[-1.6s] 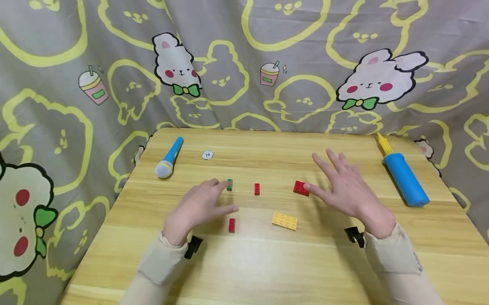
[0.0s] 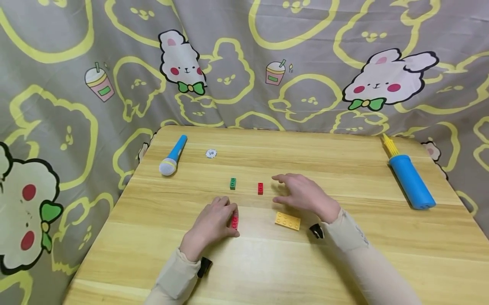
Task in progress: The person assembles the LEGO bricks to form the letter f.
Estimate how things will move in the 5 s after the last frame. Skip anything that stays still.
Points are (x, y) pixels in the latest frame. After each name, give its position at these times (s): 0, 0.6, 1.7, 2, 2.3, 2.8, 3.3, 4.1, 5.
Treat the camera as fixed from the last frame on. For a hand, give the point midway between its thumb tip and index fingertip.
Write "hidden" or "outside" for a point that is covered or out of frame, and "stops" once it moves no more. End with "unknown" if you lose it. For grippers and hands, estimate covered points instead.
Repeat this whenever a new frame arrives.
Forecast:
small red LEGO brick: (261, 188) (261, 188) (266, 188) (257, 195) (246, 205) (237, 216) stops
right hand: (274, 189) (262, 191) (266, 193) (258, 199) (247, 209) (237, 219) (235, 219) (233, 219) (236, 224)

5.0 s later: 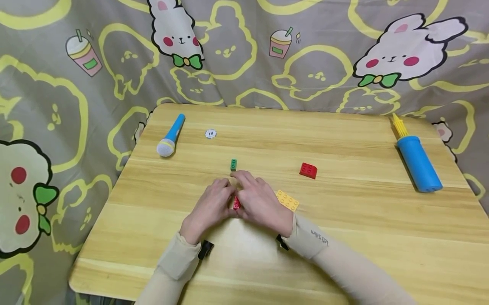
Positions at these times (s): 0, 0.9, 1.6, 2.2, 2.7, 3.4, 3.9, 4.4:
flat yellow LEGO plate: (287, 201) (283, 200) (283, 199) (261, 199) (249, 205) stops
left hand: (239, 209) (238, 212) (239, 213) (243, 212) (246, 212) (249, 209) (248, 209) (244, 212)
right hand: (237, 209) (285, 204) (286, 203) (263, 201) (250, 208) (248, 209) (246, 209) (246, 197)

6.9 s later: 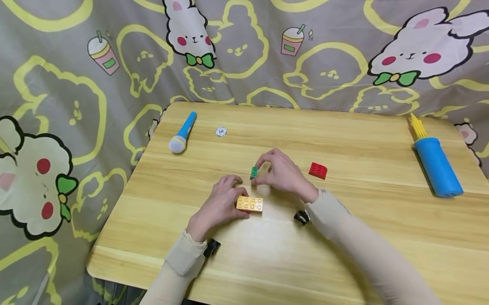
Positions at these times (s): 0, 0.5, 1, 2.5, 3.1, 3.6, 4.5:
small green LEGO brick: (254, 173) (251, 197) stops
wide curved red LEGO brick: (318, 171) (318, 171) (318, 171) (318, 171) (318, 171) (319, 169) (291, 172)
right hand: (254, 177) (251, 203) (251, 203) (254, 201) (317, 172) (320, 172) (291, 176)

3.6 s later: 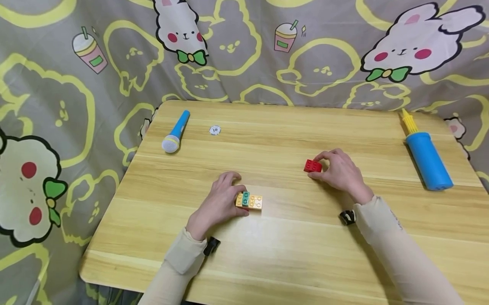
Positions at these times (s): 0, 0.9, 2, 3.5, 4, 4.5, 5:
flat yellow LEGO plate: (250, 201) (250, 201) (240, 202) stops
wide curved red LEGO brick: (313, 166) (286, 170) (251, 198) (251, 198) (248, 198) stops
right hand: (314, 169) (286, 174) (251, 201) (251, 203) (253, 202) (252, 203) (246, 201)

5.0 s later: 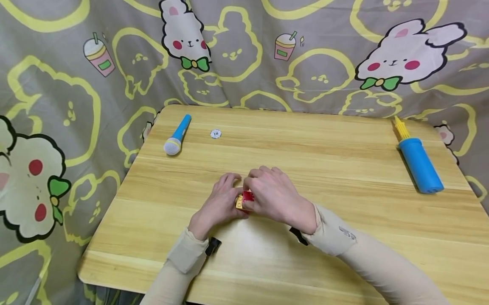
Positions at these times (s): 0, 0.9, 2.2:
flat yellow LEGO plate: (240, 202) (240, 201) (282, 171)
wide curved red LEGO brick: (248, 196) (248, 194) (286, 160)
left hand: (248, 207) (249, 206) (275, 179)
right hand: (247, 200) (248, 200) (283, 174)

